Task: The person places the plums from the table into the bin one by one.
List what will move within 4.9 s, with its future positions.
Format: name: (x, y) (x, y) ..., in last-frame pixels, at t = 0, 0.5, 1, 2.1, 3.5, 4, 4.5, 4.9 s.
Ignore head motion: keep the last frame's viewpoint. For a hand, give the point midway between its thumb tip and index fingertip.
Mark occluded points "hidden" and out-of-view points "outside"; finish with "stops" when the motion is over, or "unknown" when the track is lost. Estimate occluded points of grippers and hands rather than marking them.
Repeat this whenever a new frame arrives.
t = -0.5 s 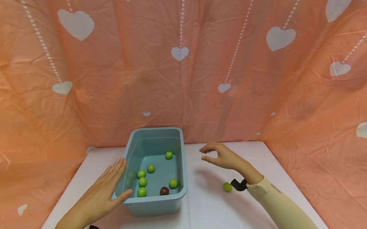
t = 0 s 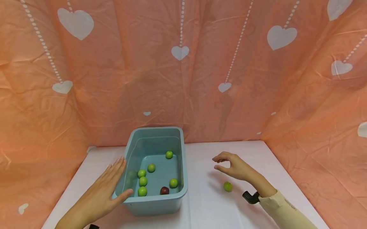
green plum: (228, 186) (228, 186) (227, 187) (219, 179) (195, 153) (181, 149) (167, 151) (160, 154)
right hand: (211, 166) (224, 176) (225, 185) (218, 179) (193, 154) (179, 151) (165, 153) (157, 156)

